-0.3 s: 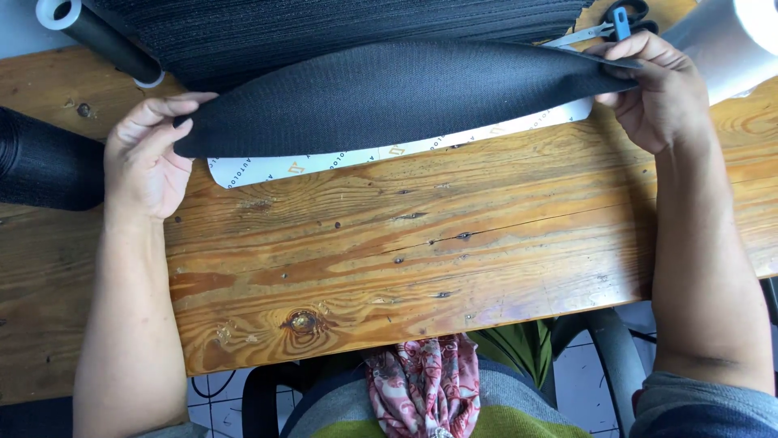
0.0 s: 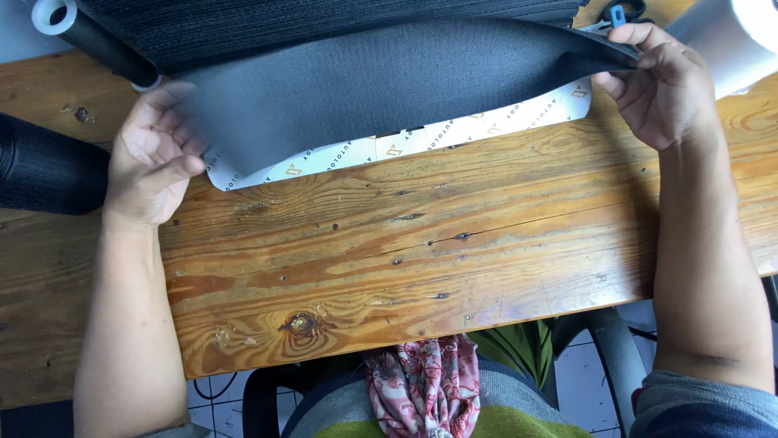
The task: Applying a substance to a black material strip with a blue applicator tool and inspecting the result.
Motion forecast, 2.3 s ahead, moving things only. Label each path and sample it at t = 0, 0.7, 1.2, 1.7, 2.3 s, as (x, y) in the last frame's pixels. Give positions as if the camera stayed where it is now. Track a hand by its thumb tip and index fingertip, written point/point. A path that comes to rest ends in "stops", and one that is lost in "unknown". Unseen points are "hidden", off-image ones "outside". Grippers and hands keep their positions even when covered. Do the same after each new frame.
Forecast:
black textured material strip: (407, 80) (419, 90) (386, 102) (397, 75) (438, 179)
left hand: (196, 154)/(188, 86) (349, 200)/(281, 95) (274, 141)/(253, 97) (166, 98)/(153, 66) (253, 205)/(271, 161)
right hand: (632, 56)/(615, 35) (541, 94)/(546, 56) (535, 100)/(531, 66) (624, 45)/(645, 13) (606, 71)/(603, 48)

